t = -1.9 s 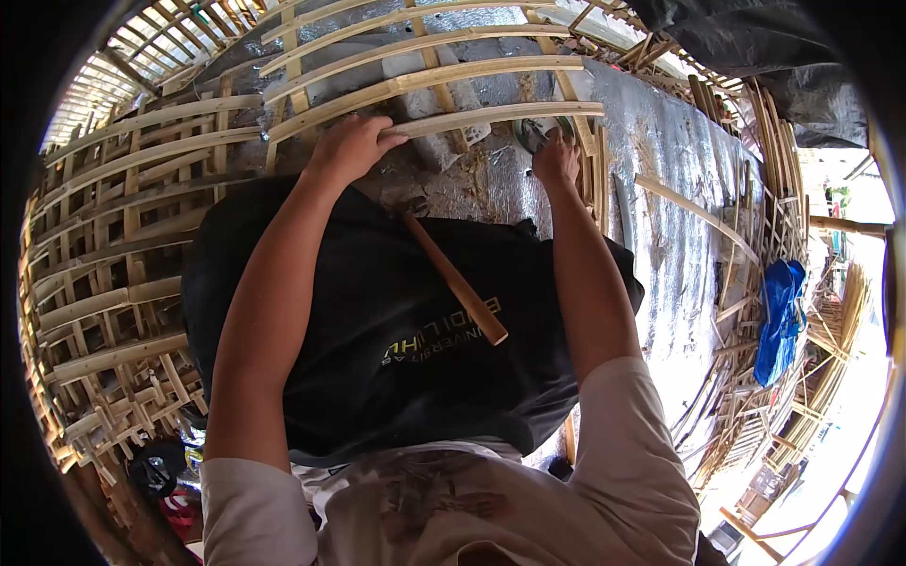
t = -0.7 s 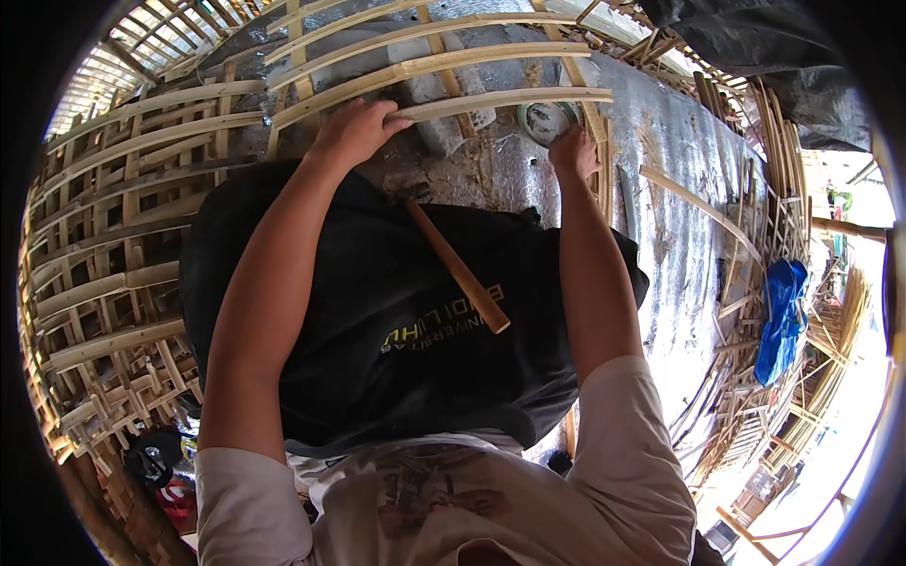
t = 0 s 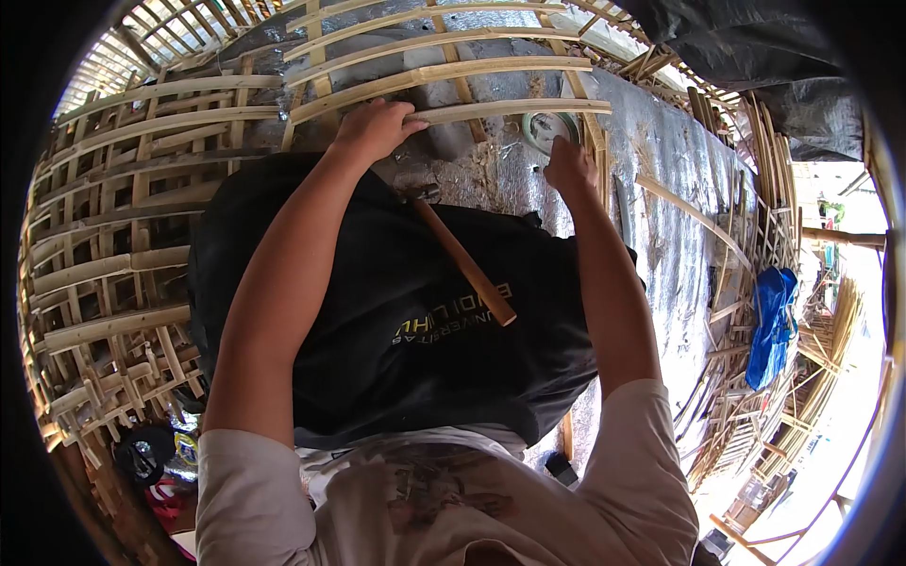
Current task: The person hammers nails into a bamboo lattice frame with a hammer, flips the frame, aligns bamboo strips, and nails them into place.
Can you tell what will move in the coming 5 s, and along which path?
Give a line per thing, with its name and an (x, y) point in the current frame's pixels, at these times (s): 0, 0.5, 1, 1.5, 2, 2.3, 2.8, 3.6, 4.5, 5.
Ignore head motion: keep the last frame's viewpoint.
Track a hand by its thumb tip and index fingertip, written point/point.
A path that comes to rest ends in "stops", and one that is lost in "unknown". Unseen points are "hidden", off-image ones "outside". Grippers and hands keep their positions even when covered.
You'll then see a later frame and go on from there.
right hand: (555, 160)/(553, 151) (565, 161)/(561, 160) (535, 111)/(524, 105) (506, 125)/(504, 113) (484, 164)/(482, 133) (479, 169)/(476, 135) (474, 177)/(471, 138) (469, 180)/(466, 136) (469, 187)/(467, 136) (473, 191)/(468, 135)

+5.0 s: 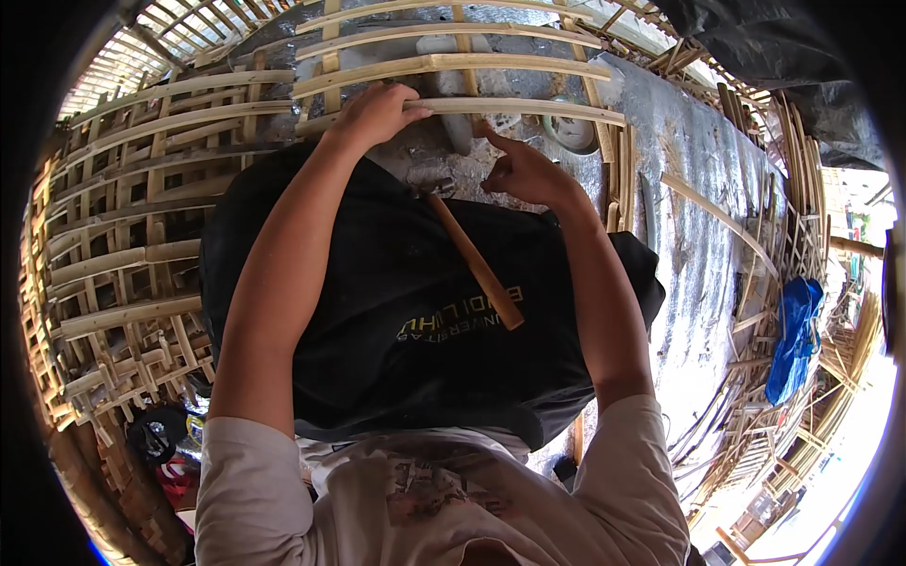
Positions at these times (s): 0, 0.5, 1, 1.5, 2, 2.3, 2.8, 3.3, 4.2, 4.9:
small metal nail: hidden hidden hidden hidden (491, 180) (494, 180) hidden hidden (478, 99) (483, 98)
left hand: (427, 112)/(414, 100) (430, 112)/(417, 102) (430, 115)/(414, 104) (464, 118)/(492, 104) (479, 185)/(473, 181) (485, 181)/(487, 179) (477, 164)/(469, 166) (465, 81)/(459, 85) (476, 100)/(474, 95) (483, 98)/(474, 95)
right hand: (486, 186)/(482, 129) (491, 171)/(491, 101) (503, 178)/(489, 107) (501, 180)/(490, 110) (498, 184)/(486, 107) (497, 185)/(486, 106) (493, 189)/(487, 109) (495, 185)/(488, 108) (488, 184)/(487, 109) (491, 178)/(486, 110)

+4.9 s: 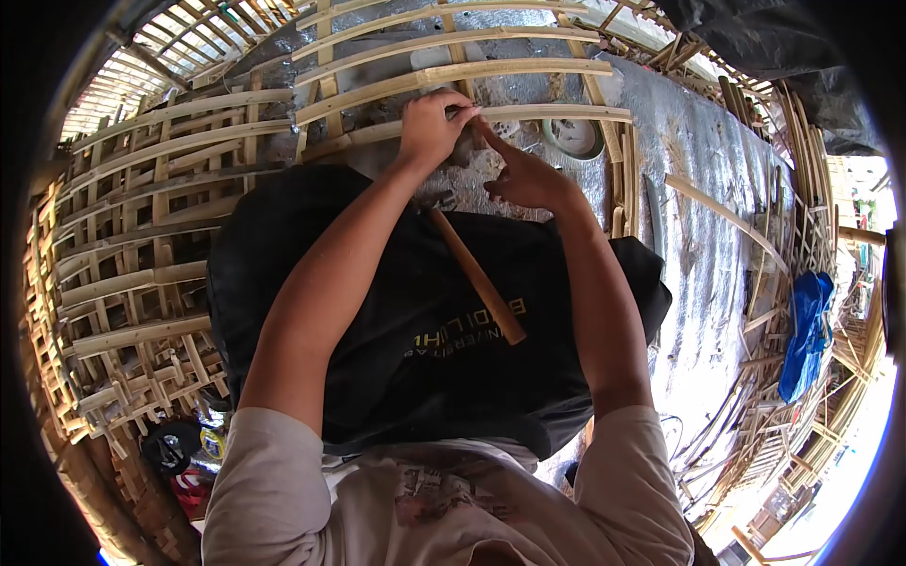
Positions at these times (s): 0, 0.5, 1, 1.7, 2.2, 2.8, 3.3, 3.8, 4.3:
wooden-handled hammer: (473, 269) (473, 269) (473, 269) (473, 269) (473, 269) (473, 269) (461, 258) (494, 226) (583, 163)
right hand: (491, 190)/(483, 121) (492, 184)/(484, 122) (487, 175)/(497, 113) (498, 176)/(495, 112) (488, 178)/(497, 114) (484, 176)/(500, 123) (466, 278)/(481, 264) (499, 239)/(503, 228) (601, 172)/(598, 161)

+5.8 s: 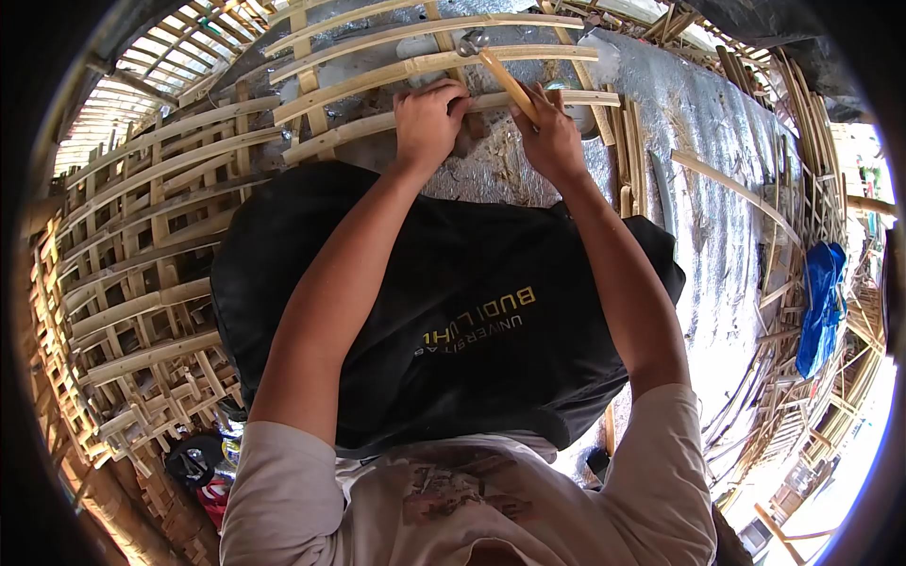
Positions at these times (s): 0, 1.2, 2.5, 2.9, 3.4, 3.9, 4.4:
right hand: (510, 108)/(513, 80) (514, 111)/(521, 94) (515, 113)/(523, 100) (515, 118)/(531, 116) (534, 122)/(534, 100) (538, 129)/(546, 111) (529, 134)/(537, 121)

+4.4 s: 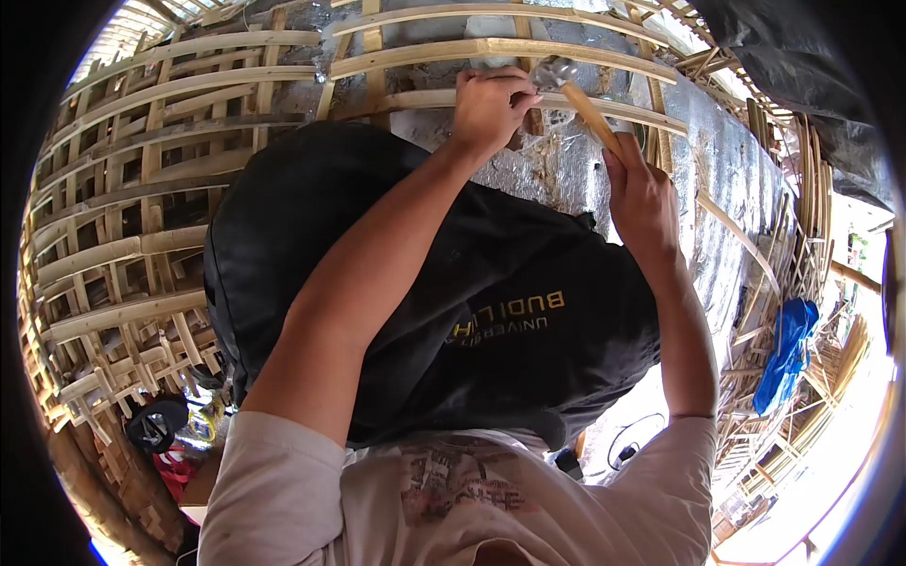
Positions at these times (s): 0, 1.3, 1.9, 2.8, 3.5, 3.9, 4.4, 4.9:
wooden-handled hammer: (600, 127) (592, 137) (600, 138) (591, 131) (568, 134) (568, 134) (567, 136) (560, 137)
long bamboo strip: (515, 99) (513, 98) (513, 101) (534, 94) (524, 94) (522, 95) (519, 96) (511, 95)
right hand: (606, 153)/(615, 142) (597, 160)/(609, 156) (600, 158)/(611, 156) (582, 122)/(581, 134) (564, 137)/(563, 150) (564, 136)/(559, 147) stops

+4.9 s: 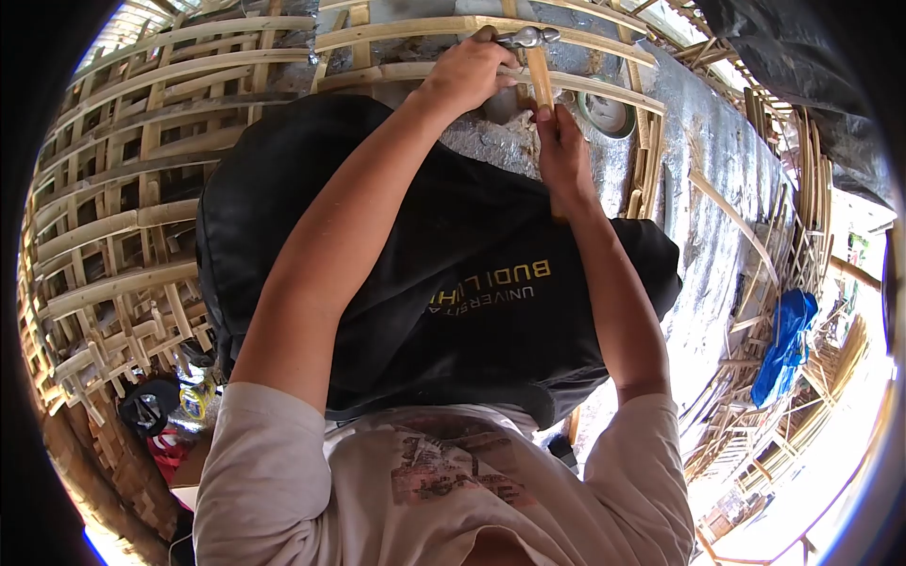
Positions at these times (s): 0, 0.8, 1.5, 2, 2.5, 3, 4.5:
wooden-handled hammer: (545, 109) (547, 113) (557, 93) (555, 92) (556, 90) hidden (543, 91)
left hand: (515, 83)/(512, 64) (514, 83)/(513, 67) (513, 83)/(515, 68) (533, 106)/(519, 62) (527, 104)/(534, 73) (522, 101)/(523, 66) (529, 120)/(535, 74)
right hand: (541, 109)/(540, 120) (543, 109)/(537, 121) (553, 97)/(562, 80) stops

